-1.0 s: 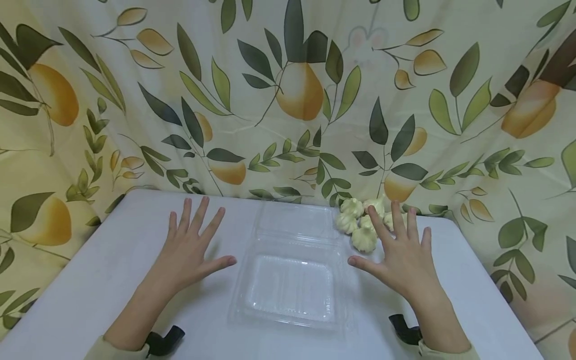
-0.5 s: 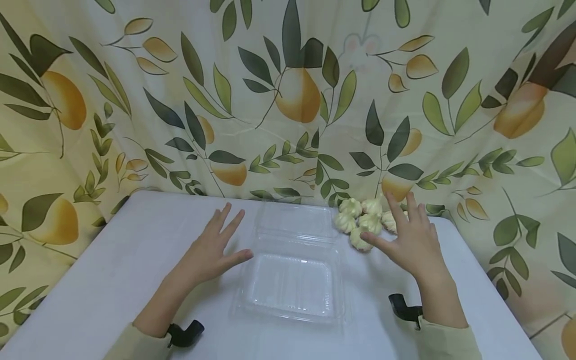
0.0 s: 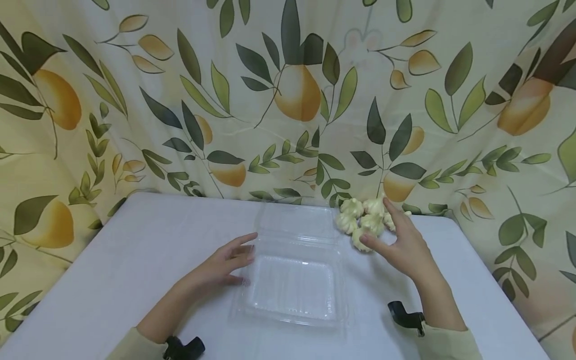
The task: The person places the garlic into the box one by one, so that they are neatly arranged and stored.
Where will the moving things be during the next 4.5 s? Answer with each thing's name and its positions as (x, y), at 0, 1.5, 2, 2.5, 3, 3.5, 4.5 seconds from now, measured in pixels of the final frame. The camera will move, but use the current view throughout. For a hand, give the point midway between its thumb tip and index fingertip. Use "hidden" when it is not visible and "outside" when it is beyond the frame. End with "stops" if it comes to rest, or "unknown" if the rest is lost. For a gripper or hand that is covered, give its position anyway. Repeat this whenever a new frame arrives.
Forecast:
white garlic bulb: (362, 239) (360, 240) (358, 248) (357, 252) (356, 244) (353, 237) (306, 264)
left hand: (265, 246) (262, 257) (262, 257) (262, 258) (262, 259) (262, 258) (261, 270)
right hand: (383, 216) (372, 240) (366, 246) (366, 246) (366, 240) (363, 237) (319, 267)

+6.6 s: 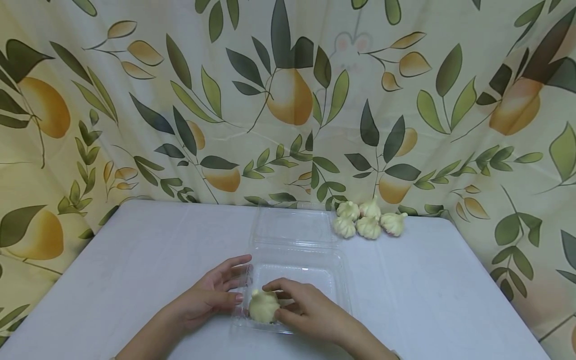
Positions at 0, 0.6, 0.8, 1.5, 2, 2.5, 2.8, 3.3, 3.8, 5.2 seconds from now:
right hand: (278, 302) (281, 304) (280, 303) (309, 268) (344, 242) (366, 228) (375, 224) (391, 220) (398, 221) (374, 217)

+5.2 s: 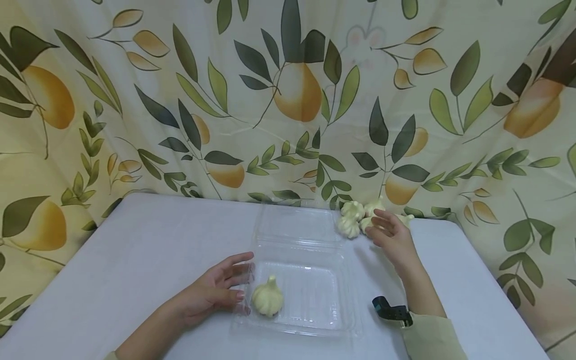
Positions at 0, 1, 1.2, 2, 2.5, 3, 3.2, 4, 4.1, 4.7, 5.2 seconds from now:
white garlic bulb: (348, 226) (347, 226) (348, 229) (350, 244) (349, 245) (352, 244) (354, 242) (363, 233) (363, 232) (361, 229) (357, 228)
right hand: (381, 218) (364, 224) (364, 226) (356, 241) (355, 244) (359, 240) (360, 239) (370, 230) (370, 229) (367, 227) (364, 225)

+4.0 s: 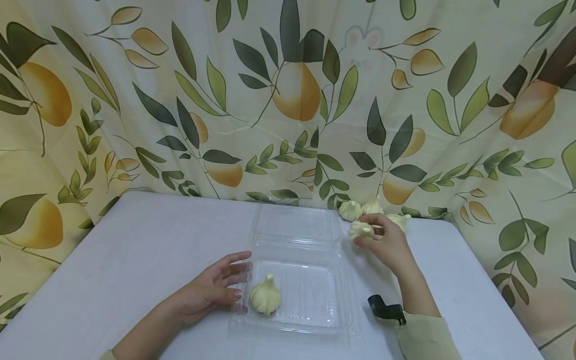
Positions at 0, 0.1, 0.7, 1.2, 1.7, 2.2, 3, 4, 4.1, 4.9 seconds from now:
white garlic bulb: (361, 232) (361, 231) (358, 228) (355, 227) (350, 226) (348, 226) (340, 228) (315, 238) (314, 239) (297, 252)
right hand: (367, 229) (367, 229) (365, 226) (361, 225) (357, 225) (353, 225) (345, 226) (321, 239) (319, 241) (300, 254)

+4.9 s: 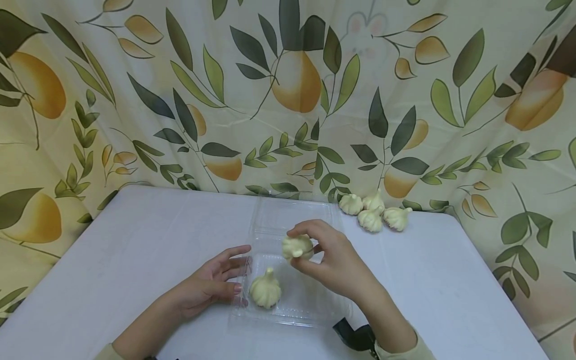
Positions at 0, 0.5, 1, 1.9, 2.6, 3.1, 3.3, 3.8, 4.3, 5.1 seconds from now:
white garlic bulb: (297, 247) (284, 259) (280, 261) (287, 250) (266, 265) stops
right hand: (300, 249) (287, 262) (284, 262) (293, 249) (273, 262) (276, 259) (281, 254) (317, 232) (374, 205) (392, 208)

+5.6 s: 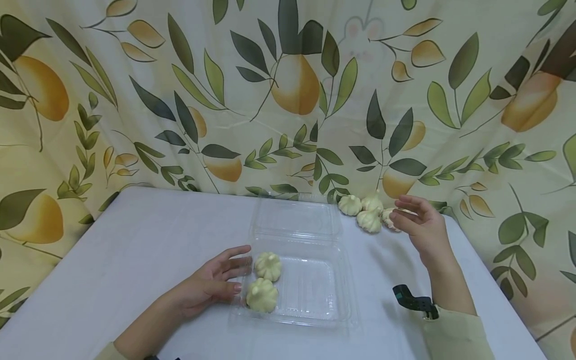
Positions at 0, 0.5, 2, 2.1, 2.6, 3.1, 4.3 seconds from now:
white garlic bulb: (369, 221) (369, 221) (365, 221) (365, 221) (360, 223) (355, 225) (350, 240)
right hand: (403, 205) (398, 207) (383, 216) (382, 216) (376, 220) (371, 222) (357, 236)

